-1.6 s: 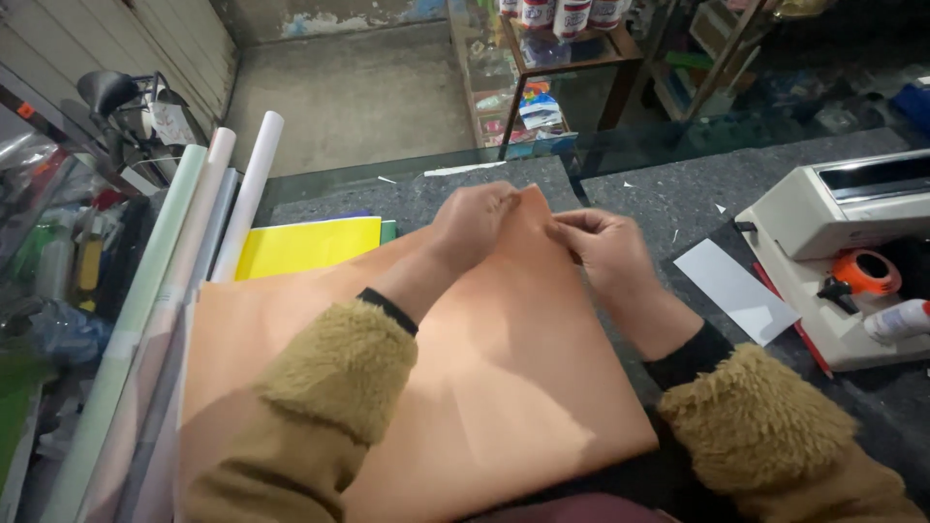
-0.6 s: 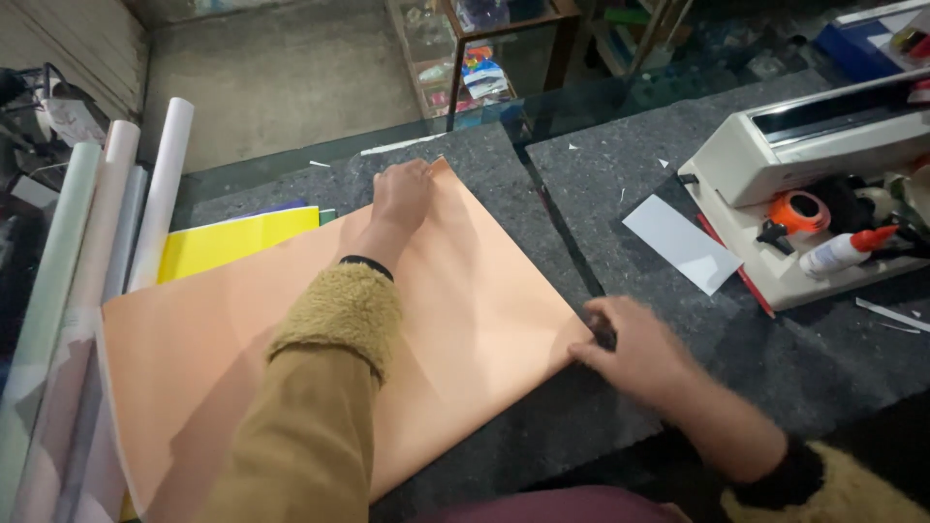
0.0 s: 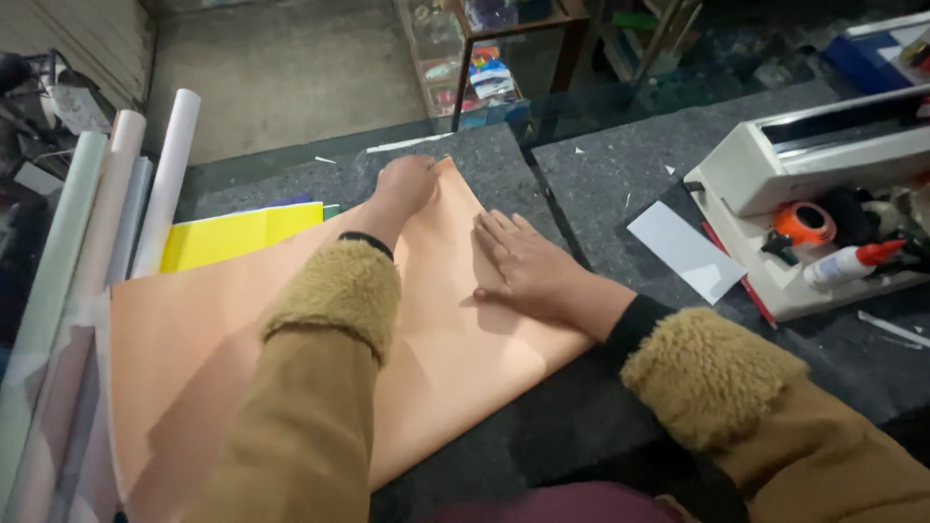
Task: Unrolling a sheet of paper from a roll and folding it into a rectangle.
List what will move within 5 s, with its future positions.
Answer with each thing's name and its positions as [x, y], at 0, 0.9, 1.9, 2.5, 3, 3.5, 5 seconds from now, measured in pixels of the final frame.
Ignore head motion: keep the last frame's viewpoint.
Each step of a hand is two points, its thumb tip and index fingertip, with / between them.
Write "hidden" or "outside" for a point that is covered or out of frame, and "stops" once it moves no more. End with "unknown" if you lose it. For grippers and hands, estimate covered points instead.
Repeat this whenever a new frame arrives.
peach paper sheet: [381, 346] [377, 351] [350, 355] [357, 340] [329, 347] [334, 361] [341, 368]
left hand: [429, 169]/[431, 172] [438, 177]/[434, 178] [435, 174]/[437, 175] [439, 167]/[439, 167] [582, 346]/[533, 287] [538, 456]/[475, 372] [394, 508]/[379, 481]
right hand: [473, 298]/[475, 227] [592, 460]/[590, 369] [454, 317]/[475, 244] [463, 343]/[487, 256] [467, 345]/[477, 268] [468, 323]/[471, 265] [468, 324]/[473, 270]

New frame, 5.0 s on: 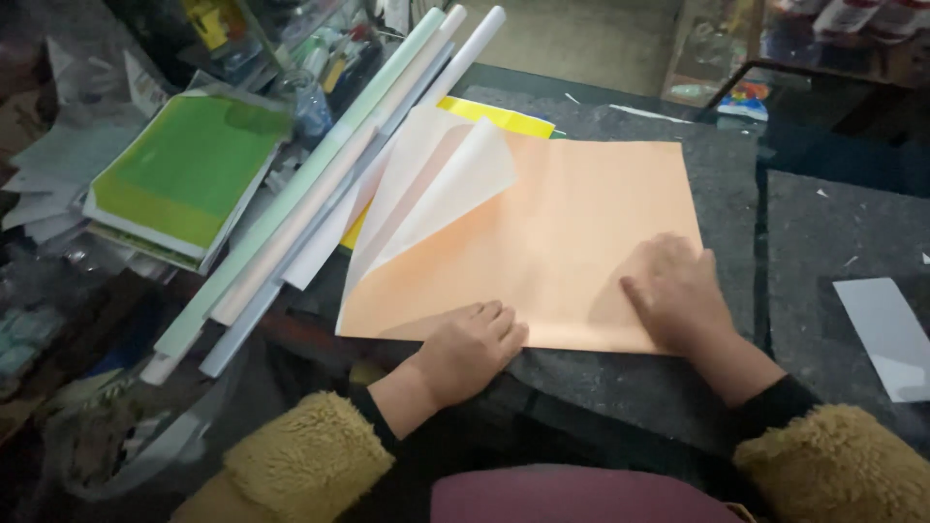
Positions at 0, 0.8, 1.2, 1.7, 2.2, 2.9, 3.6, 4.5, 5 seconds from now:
peach paper sheet: [523, 244] [515, 254] [524, 244] [606, 235] [614, 245] [611, 243] [610, 245] [641, 249] [640, 252]
left hand: [513, 353]/[514, 328] [490, 366]/[496, 339] [490, 339]/[501, 313] [505, 317]/[533, 289] [636, 410]/[665, 359] [450, 356]/[448, 302] [487, 321]/[466, 296] [564, 305]/[537, 227] [580, 331]/[607, 297]
right hand: [629, 277]/[659, 240] [718, 346]/[680, 325] [739, 341]/[724, 322] [825, 361]/[808, 345] [697, 405]/[678, 354] [784, 431]/[793, 392] [753, 385]/[821, 385] [864, 293]/[890, 298] [732, 313]/[749, 303]

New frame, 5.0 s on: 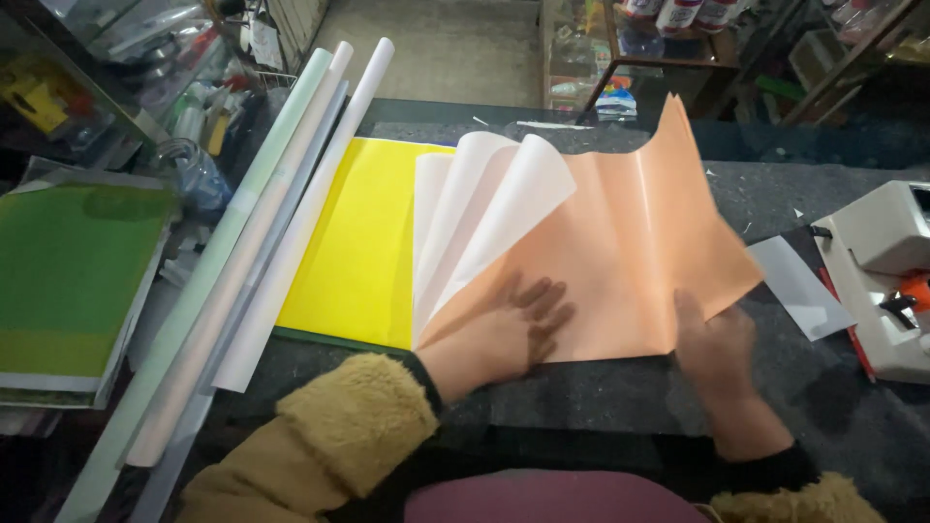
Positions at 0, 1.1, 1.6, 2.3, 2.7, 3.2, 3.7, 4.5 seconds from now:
peach paper sheet: [581, 254] [521, 246] [504, 244] stops
left hand: [546, 344]/[561, 303] [458, 291]/[476, 271] [443, 319]/[427, 307] [441, 322]/[426, 310] [443, 321]/[416, 265] [482, 316]/[472, 275] [468, 275]/[474, 255] [511, 342]/[485, 269]
right hand: [677, 293]/[688, 280] [533, 345]/[503, 297] [492, 343]/[475, 296] [479, 374]/[449, 338] [477, 375]/[448, 336] [481, 381]/[460, 346] [474, 378]/[445, 345] [598, 413]/[575, 371]

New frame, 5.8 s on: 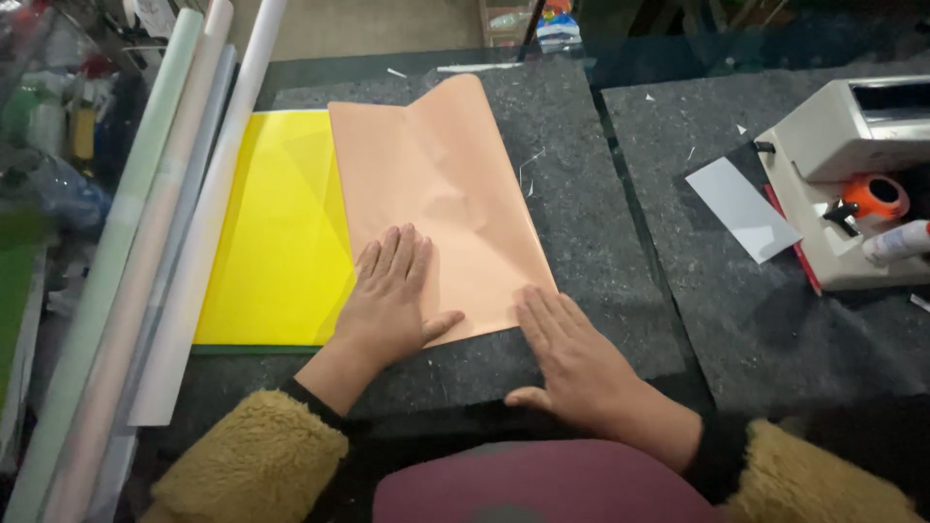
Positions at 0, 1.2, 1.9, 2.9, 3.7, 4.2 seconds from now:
right hand: [505, 400]/[522, 298] [467, 247]/[497, 176] [464, 172]/[489, 119] [541, 273]/[537, 262] [506, 100]/[506, 94] [505, 138]/[509, 135]

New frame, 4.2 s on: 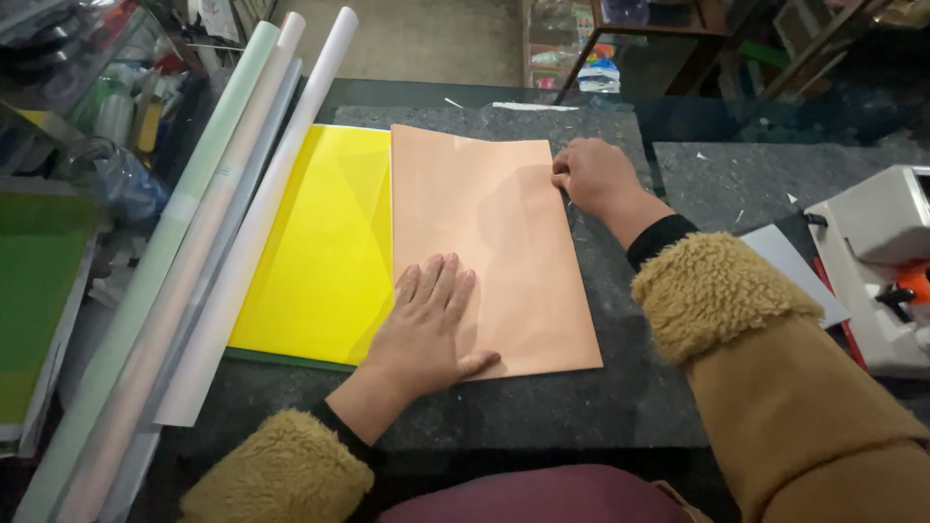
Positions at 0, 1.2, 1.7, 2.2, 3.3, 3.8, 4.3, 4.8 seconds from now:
peach paper sheet: [487, 250] [487, 258] [488, 259] [492, 260] [499, 253] [535, 150] [540, 257] [484, 282]
left hand: [492, 359]/[462, 272] [496, 358]/[465, 273] [494, 359]/[464, 274] [489, 363]/[463, 277] [477, 352]/[459, 283] [408, 255]/[412, 222] [372, 245]/[349, 201] [269, 348]/[241, 342]
right hand: [555, 180]/[558, 176] [597, 331]/[600, 341] [623, 387]/[615, 386] [596, 339]/[624, 270] [558, 250]/[562, 244] [632, 225]/[631, 198] [615, 257]/[600, 214] [599, 227]/[589, 190]

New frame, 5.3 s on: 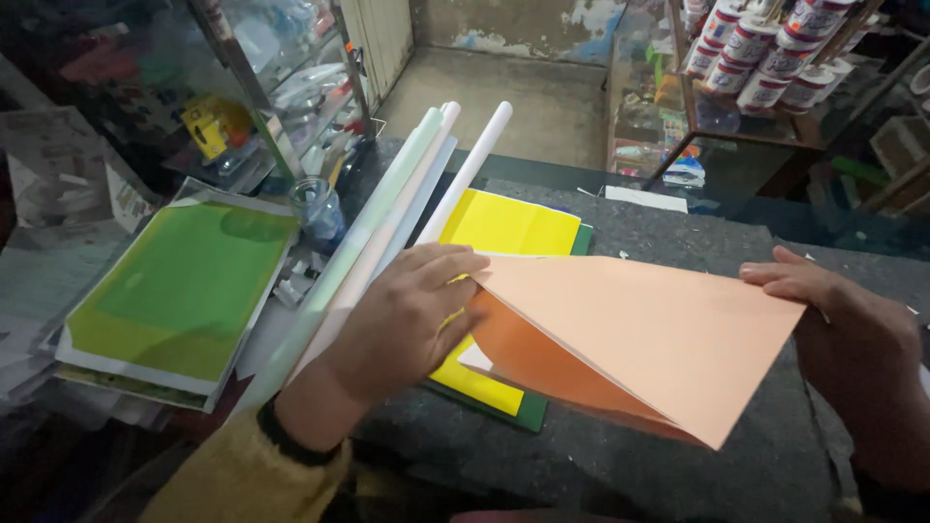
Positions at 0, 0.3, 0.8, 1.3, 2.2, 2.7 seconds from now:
peach paper sheet: [639, 334] [625, 300] [555, 281] [541, 286] [541, 284] [516, 289]
left hand: [491, 333]/[482, 286] [468, 281]/[480, 266] [435, 349]/[452, 321] [472, 346]/[459, 315] [452, 389]/[464, 354] [431, 373]/[436, 361]
right hand: [775, 293]/[766, 281] [775, 256]/[774, 242] [643, 272]/[640, 271] [616, 285]/[610, 284] [634, 261]/[636, 257] [578, 300]/[592, 267]

